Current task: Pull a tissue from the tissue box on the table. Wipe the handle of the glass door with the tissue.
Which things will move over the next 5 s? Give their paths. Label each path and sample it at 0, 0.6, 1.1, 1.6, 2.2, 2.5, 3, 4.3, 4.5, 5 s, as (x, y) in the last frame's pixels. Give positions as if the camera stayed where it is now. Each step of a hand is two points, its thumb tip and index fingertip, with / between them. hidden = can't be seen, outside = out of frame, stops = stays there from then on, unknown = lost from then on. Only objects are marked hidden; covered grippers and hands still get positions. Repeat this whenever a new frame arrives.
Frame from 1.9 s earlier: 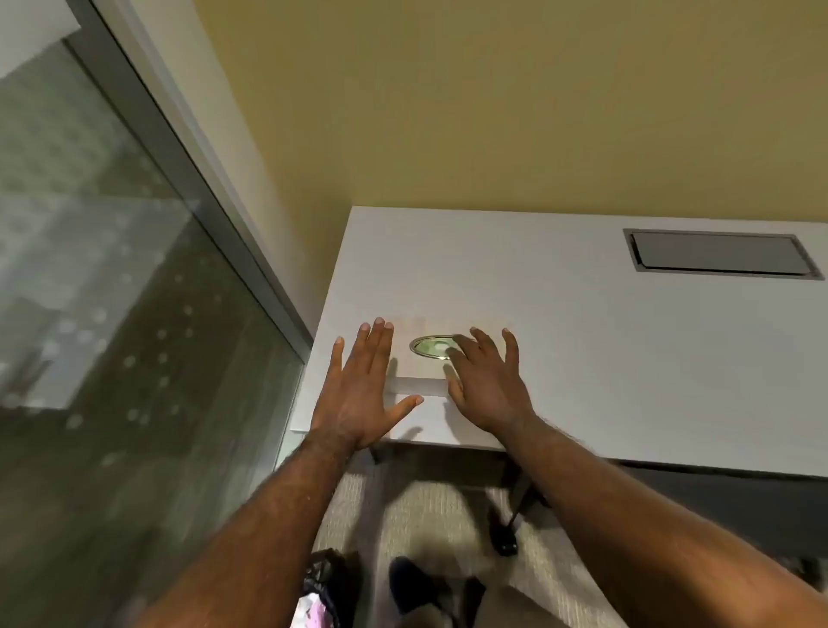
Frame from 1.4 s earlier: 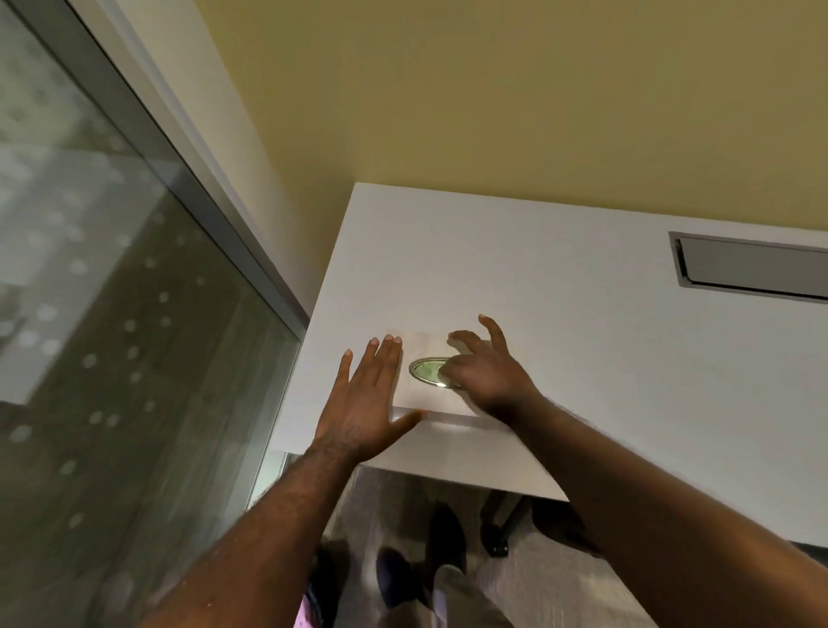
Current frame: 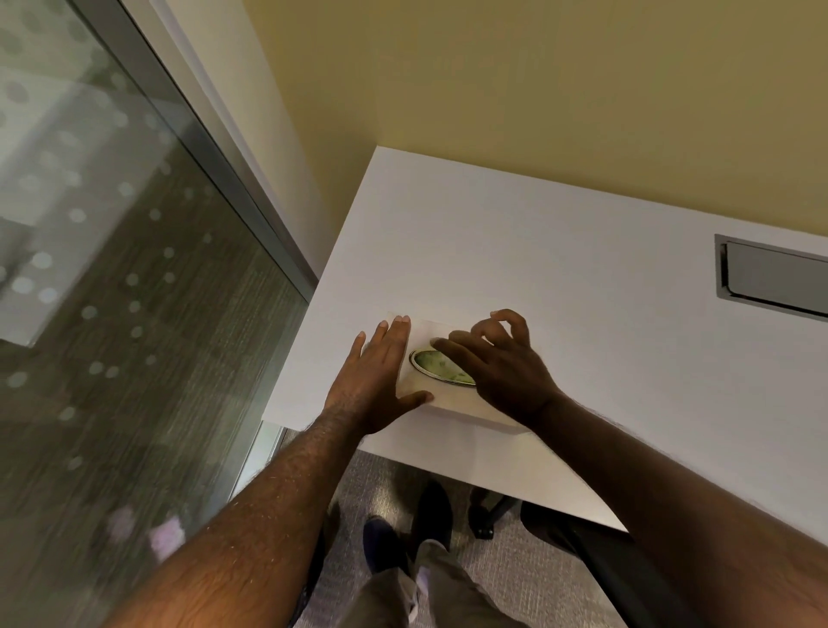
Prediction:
white tissue: hidden (273, 434) outside hidden hidden hidden hidden hidden hidden hidden
left hand: (433, 389)/(405, 317) (261, 435)/(272, 401) outside unknown
right hand: (475, 340)/(441, 330) (276, 434)/(243, 418) outside unknown

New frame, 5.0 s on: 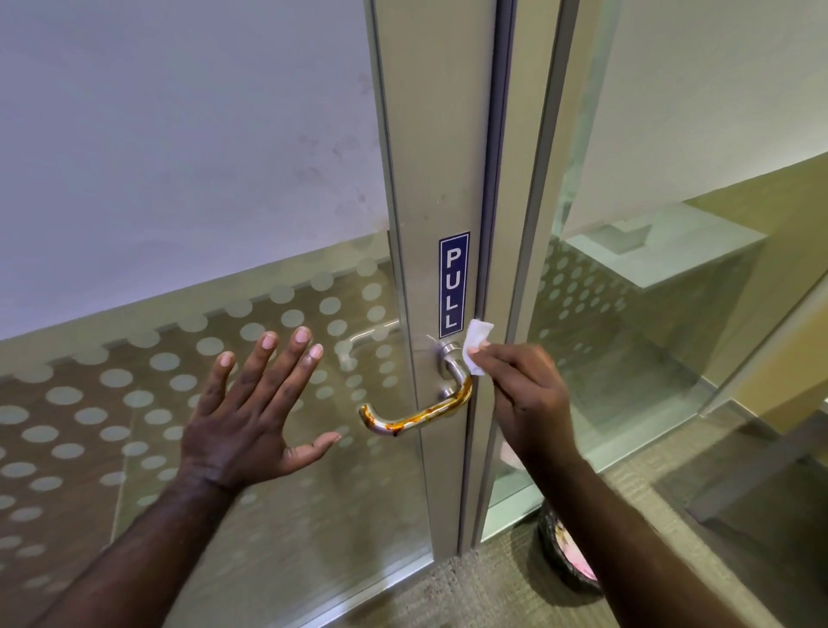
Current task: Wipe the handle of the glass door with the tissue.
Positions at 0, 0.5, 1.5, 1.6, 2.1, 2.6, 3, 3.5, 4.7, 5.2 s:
white tissue: (476, 344) (458, 376) (453, 384) (452, 385) (453, 394) (451, 393) (411, 409) (434, 416) hidden (395, 411)
left hand: (333, 414)/(304, 331) (331, 411)/(304, 333) (332, 409)/(306, 337) (333, 409)/(307, 337) (332, 410)/(304, 337) (335, 410)/(307, 336) (335, 411)/(306, 336) (335, 410)/(306, 335) (311, 396)/(312, 341) (311, 396)/(312, 342)
right hand: (491, 367)/(481, 353) (494, 419)/(458, 374) (477, 384)/(448, 378) (475, 387)/(448, 376) (476, 404)/(453, 380) (474, 404)/(448, 382) (445, 443)/(410, 404) (470, 423)/(433, 394) (348, 432)/(354, 429) (359, 451)/(374, 445)

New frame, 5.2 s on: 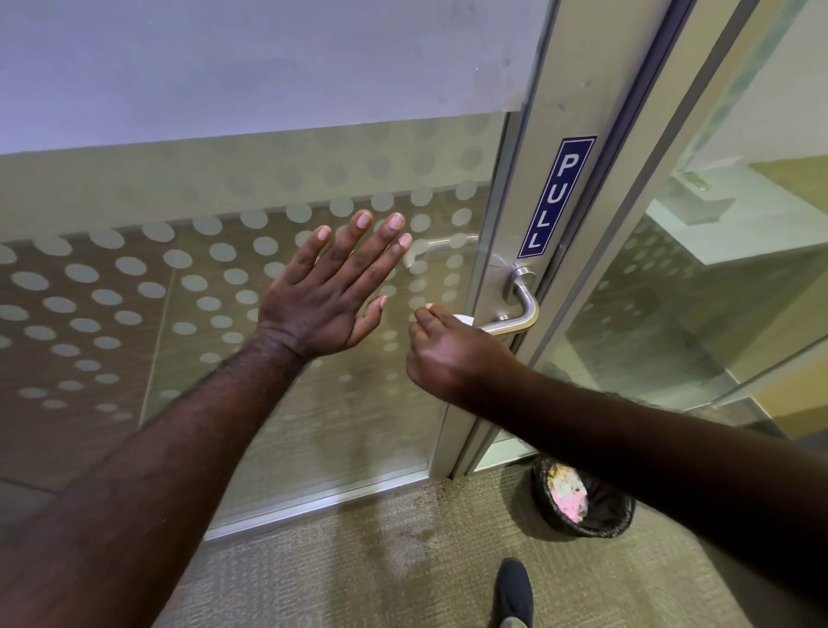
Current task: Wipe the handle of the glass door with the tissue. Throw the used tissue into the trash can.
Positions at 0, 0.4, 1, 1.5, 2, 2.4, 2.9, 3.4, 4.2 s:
white tissue: (462, 320) (454, 388) (435, 344) (443, 346) (521, 340) (564, 305) (631, 370) (724, 385) (679, 424)
left hand: (383, 287)/(401, 229) (389, 294)/(402, 229) (392, 296)/(401, 227) (392, 297)/(400, 227) (390, 298)/(396, 227) (390, 299)/(395, 228) (479, 355)/(485, 279) (724, 402)/(737, 344) (683, 369)/(693, 317)
right hand: (422, 349)/(432, 349) (451, 391)/(452, 377) (435, 345)/(428, 323) (442, 360)/(433, 331) (514, 344)/(515, 330) (563, 308)/(566, 293) (631, 373)/(655, 363) (715, 389)/(737, 377) (682, 441)/(688, 436)

